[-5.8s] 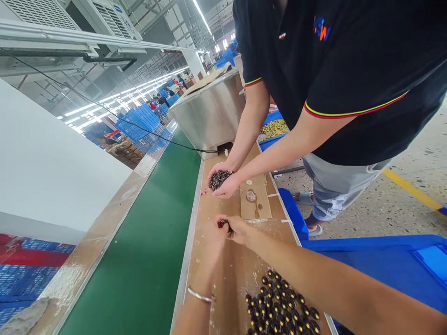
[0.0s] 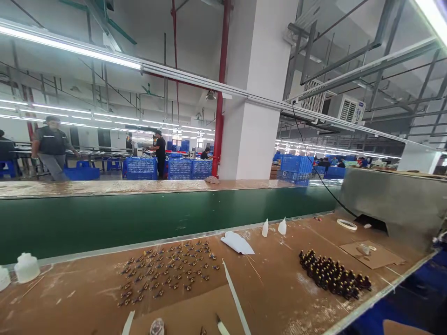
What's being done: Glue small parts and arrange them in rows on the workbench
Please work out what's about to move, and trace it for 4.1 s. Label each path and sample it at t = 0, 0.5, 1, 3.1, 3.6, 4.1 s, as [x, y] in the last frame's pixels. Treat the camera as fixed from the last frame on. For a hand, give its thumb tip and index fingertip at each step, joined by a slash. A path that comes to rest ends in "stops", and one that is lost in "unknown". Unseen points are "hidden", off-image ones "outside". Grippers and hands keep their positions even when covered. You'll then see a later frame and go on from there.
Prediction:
small black and gold bird-shaped part: [203, 330] [203, 330] [203, 330] outside outside [211, 303]

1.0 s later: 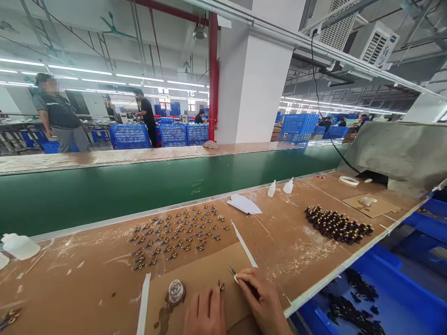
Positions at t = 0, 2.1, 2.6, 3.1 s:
small black and gold bird-shaped part: [221, 286] [255, 329] [259, 331] [225, 261]
right hand: [242, 283]/[236, 282] outside/[253, 326] outside/[256, 328] [263, 267]/[254, 263]

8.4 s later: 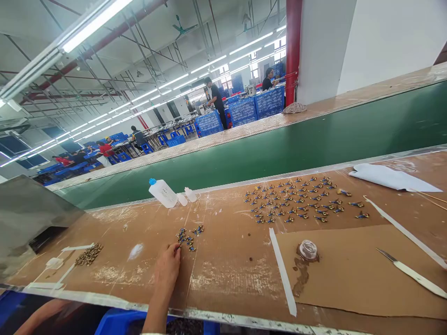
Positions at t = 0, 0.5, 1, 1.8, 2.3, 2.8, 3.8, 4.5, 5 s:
small black and gold bird-shaped part: hidden hidden [228, 256] [303, 235] [310, 232] [314, 233] [248, 256] [250, 254] [254, 253]
left hand: [177, 249]/[181, 247] [177, 251]/[180, 248] [230, 262]/[225, 258] [309, 238]/[297, 237] [314, 232]/[305, 236] [316, 233]/[310, 239] [250, 257]/[241, 255] [253, 255]/[245, 257] [259, 251]/[248, 255]

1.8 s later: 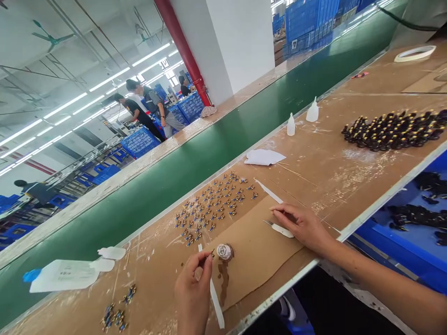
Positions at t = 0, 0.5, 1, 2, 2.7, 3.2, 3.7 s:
small black and gold bird-shaped part: [212, 253] [218, 246] [221, 245] [175, 308] [180, 301] [184, 296] [184, 295]
left hand: [213, 256]/[211, 255] [217, 246]/[217, 250] [220, 246]/[220, 251] [174, 309]/[170, 310] [179, 303]/[178, 306] [184, 294]/[182, 300] [184, 293]/[182, 299]

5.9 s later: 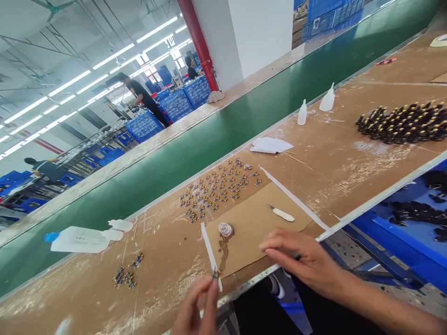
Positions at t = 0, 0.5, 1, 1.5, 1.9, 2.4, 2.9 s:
small black and gold bird-shaped part: [216, 274] [182, 210] [179, 194] hidden hidden hidden hidden
tiny dark round base: [185, 238] hidden hidden hidden hidden hidden [195, 268]
left hand: [212, 281]/[208, 276] [181, 203]/[179, 208] [176, 188]/[178, 192] [181, 245]/[186, 242] [182, 242]/[188, 243] [192, 269]/[196, 276] [191, 274]/[198, 275]
right hand: [269, 250]/[261, 252] [278, 227]/[270, 222] [273, 224]/[265, 216] [273, 228]/[267, 218] [275, 225]/[268, 217] stops

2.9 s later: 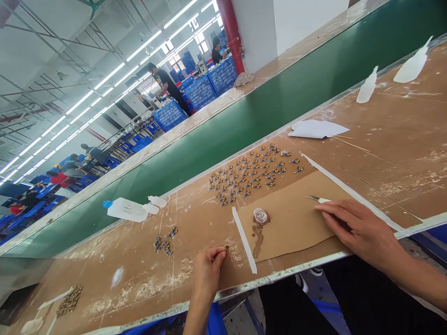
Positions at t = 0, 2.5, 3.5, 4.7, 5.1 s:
small black and gold bird-shaped part: hidden [166, 248] [217, 257] [256, 206] [261, 203]
left hand: [224, 251]/[229, 253] [168, 249]/[167, 250] [214, 264]/[212, 259] [256, 207]/[255, 210] [260, 204]/[260, 209]
right hand: [325, 215]/[317, 208] [323, 218]/[316, 210] [324, 216]/[316, 208] [328, 208]/[320, 205] [331, 208]/[323, 204]

